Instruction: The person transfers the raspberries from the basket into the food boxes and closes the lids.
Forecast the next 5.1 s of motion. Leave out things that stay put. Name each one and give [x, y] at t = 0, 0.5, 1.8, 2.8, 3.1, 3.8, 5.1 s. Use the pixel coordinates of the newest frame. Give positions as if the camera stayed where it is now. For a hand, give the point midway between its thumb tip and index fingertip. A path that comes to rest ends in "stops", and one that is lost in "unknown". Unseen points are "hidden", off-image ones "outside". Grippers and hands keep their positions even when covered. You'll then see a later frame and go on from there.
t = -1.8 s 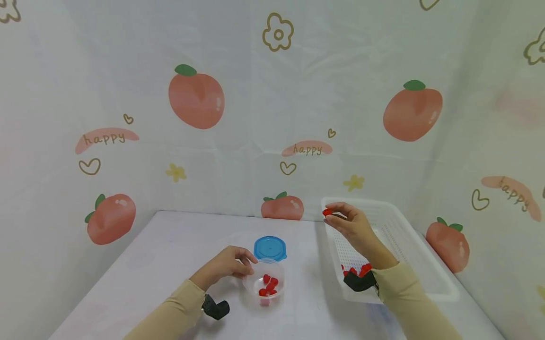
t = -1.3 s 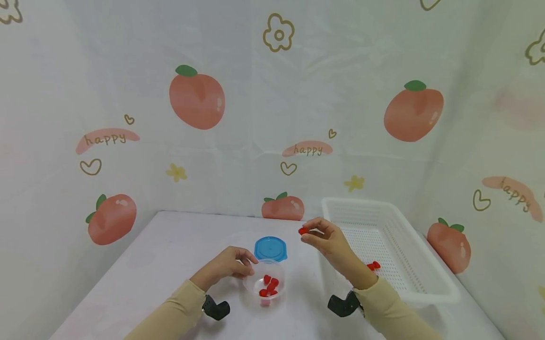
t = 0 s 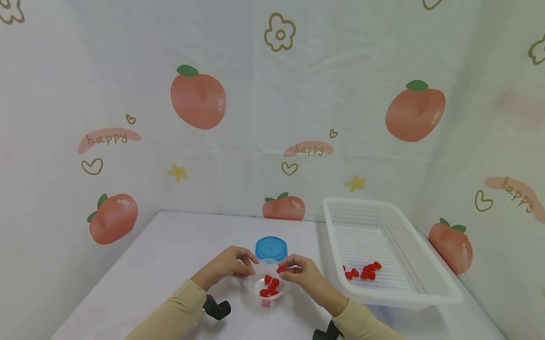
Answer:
red raspberry: [280, 269] [280, 270] [275, 283] stops
right hand: [276, 272] [276, 272] [276, 271] [322, 219] [340, 210] [342, 236] [343, 272]

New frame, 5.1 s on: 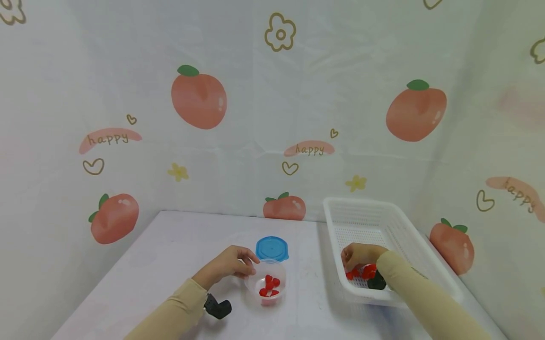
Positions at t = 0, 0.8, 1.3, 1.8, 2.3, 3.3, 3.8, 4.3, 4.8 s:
red raspberry: [346, 268] [345, 266] [341, 245] [346, 221] [336, 211] [291, 248] [283, 265] stops
right hand: [344, 272] [344, 271] [341, 251] [344, 224] [334, 213] [287, 249] [278, 266] [277, 269] [277, 271]

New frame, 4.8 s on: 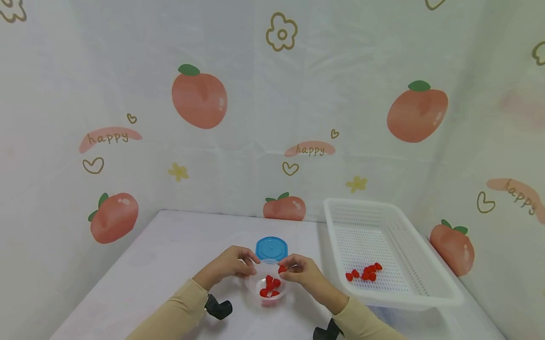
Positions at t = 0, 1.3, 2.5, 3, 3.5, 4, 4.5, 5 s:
red raspberry: [282, 269] [261, 283] stops
right hand: [277, 271] [278, 271] [338, 204] [342, 221] [339, 253] [348, 275] [349, 280] [349, 280]

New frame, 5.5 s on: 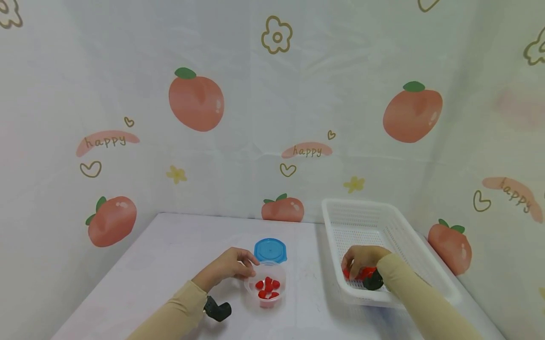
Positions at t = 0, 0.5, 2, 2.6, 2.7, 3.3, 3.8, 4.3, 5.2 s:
red raspberry: [347, 274] [342, 241] [294, 243] [284, 271] [284, 272] [281, 274] [258, 291] stops
right hand: [347, 278] [339, 245] [288, 246] [278, 272] [277, 275] [276, 277] [276, 277] [279, 272] [348, 209]

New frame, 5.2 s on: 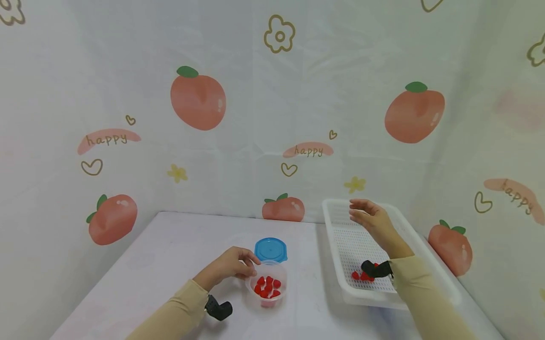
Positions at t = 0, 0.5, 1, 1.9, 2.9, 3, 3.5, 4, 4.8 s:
red raspberry: [376, 265] [376, 265] [376, 265] [376, 266] [377, 256] [377, 250] [372, 229] [358, 206] [303, 236]
right hand: [349, 209] [368, 225] [373, 250] [376, 270] [376, 262] [375, 256] [368, 232] [356, 209] [299, 239]

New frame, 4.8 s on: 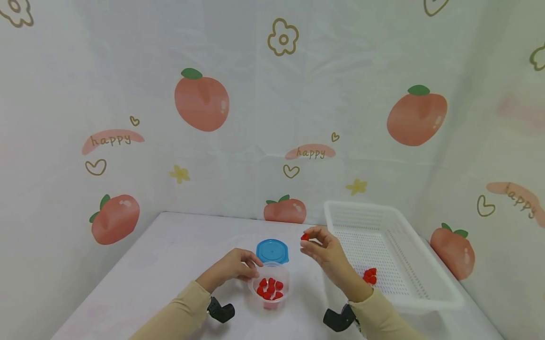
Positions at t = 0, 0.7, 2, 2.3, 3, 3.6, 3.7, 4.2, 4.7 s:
red raspberry: [305, 237] [285, 269] [276, 281] stops
right hand: [301, 240] [280, 272] [278, 275] [279, 274] [307, 233] [367, 207] [371, 210] [368, 233] [366, 253]

